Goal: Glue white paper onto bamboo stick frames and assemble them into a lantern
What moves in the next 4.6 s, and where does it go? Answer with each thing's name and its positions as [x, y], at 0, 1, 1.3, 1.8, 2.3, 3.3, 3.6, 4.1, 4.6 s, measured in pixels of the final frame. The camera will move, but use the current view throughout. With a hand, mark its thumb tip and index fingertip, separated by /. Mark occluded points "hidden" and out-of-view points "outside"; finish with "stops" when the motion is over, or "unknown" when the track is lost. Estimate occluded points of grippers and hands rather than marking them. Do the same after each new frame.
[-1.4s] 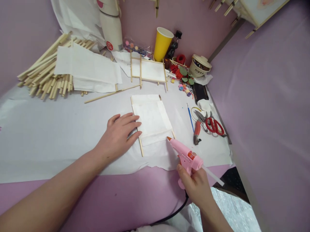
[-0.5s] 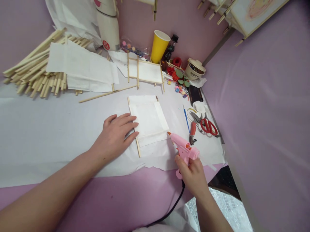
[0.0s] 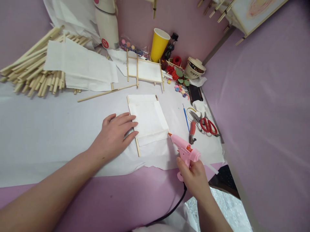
pink hot glue gun: [186, 153] [183, 159] [166, 159] [170, 156] hidden hidden [181, 154] [175, 158] [99, 136]
left hand: [136, 132]/[138, 127] [136, 132]/[138, 127] [135, 132]/[138, 127] [136, 132]/[139, 127] [135, 131]/[137, 128] [135, 132]/[137, 128] [134, 130]/[137, 124] [168, 197]/[163, 182] [95, 158]/[87, 168]
right hand: [179, 158]/[182, 165] [176, 167]/[176, 166] [161, 167]/[165, 171] [166, 164]/[169, 169] unknown

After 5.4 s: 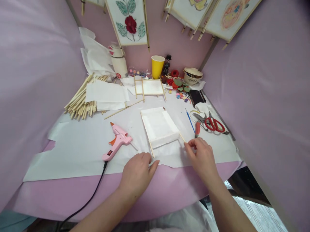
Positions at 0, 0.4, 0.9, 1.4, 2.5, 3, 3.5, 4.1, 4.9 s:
bamboo stick frame with white paper: [159, 126] [160, 125] [167, 126] [164, 126] [162, 124] [160, 122] stops
left hand: [157, 161]/[151, 166] [158, 150]/[159, 159] [165, 150]/[164, 160] [162, 152]/[162, 162] [155, 154]/[151, 166] [148, 144]/[151, 140] [150, 145]/[152, 139] [159, 153]/[164, 145] [165, 158]/[168, 148]
right hand: [186, 144]/[189, 148] [187, 146]/[188, 147] [166, 153]/[164, 143] [169, 153]/[168, 143] [162, 151]/[162, 138] [161, 151]/[161, 138] unknown

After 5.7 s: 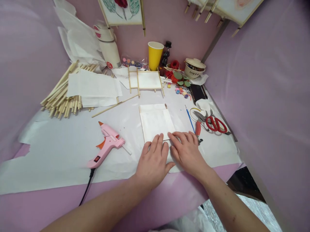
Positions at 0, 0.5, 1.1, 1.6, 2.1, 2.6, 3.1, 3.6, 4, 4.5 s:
left hand: [173, 160]/[166, 144] [172, 163]/[163, 143] [170, 164]/[160, 142] [169, 171]/[162, 145] [168, 176]/[159, 145] [171, 166]/[161, 141] [170, 162]/[162, 140] [169, 162]/[161, 139] stops
right hand: [173, 145]/[168, 134] [170, 145]/[165, 135] [171, 144]/[167, 133] [168, 148]/[165, 139] [173, 144]/[171, 138] [170, 143]/[171, 133] [167, 143]/[165, 134] [165, 143]/[162, 133] [162, 141]/[159, 134] [164, 140]/[160, 134]

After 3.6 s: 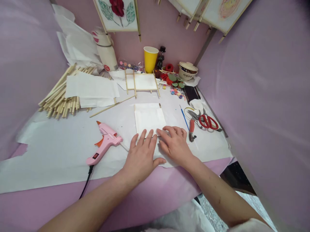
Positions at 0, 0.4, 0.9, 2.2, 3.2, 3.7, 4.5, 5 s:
bamboo stick frame with white paper: [150, 121] [150, 121] [150, 121] [160, 125] [155, 129] [160, 129] [158, 127] [158, 127]
left hand: [165, 157]/[157, 136] [165, 157]/[157, 136] [164, 156]/[157, 135] [178, 186]/[171, 180] [168, 163]/[170, 154] [173, 171]/[168, 146] [171, 164]/[165, 144] [169, 161]/[162, 140]
right hand: [161, 140]/[158, 131] [159, 138]/[156, 131] [160, 137]/[156, 132] [152, 136]/[157, 135] [177, 126]/[169, 118] [165, 119]/[158, 114] [167, 117]/[159, 110] [155, 120]/[148, 115]

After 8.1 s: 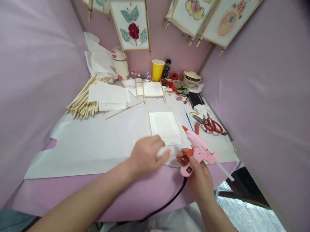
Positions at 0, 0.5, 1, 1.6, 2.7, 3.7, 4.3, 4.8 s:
pink hot glue gun: [198, 151] [179, 155] [176, 156] [176, 155] [180, 164] [189, 163] [196, 161] [199, 161]
left hand: [169, 151]/[166, 150] [150, 136]/[156, 133] [151, 135]/[156, 135] [152, 135]/[156, 135] [154, 138]/[156, 135] [153, 134]/[156, 133] stops
right hand: [189, 157]/[183, 152] [172, 160]/[170, 164] [169, 160]/[171, 168] [168, 161]/[169, 167] [174, 169]/[175, 174] [182, 167]/[183, 174] [189, 165]/[190, 171] [193, 164]/[195, 173]

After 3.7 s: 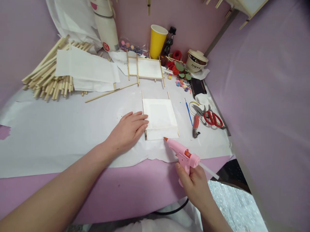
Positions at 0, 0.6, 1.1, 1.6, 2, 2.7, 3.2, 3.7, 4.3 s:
pink hot glue gun: [184, 158] [192, 156] [195, 157] [195, 148] [192, 146] [195, 151] [195, 153] [188, 153] [172, 151]
right hand: [178, 164]/[177, 170] [185, 162]/[184, 167] [189, 162]/[190, 170] [188, 153]/[192, 165] [186, 150]/[188, 160] [189, 156]/[193, 167] [189, 158]/[193, 169] [181, 160]/[180, 166] [167, 157]/[172, 168]

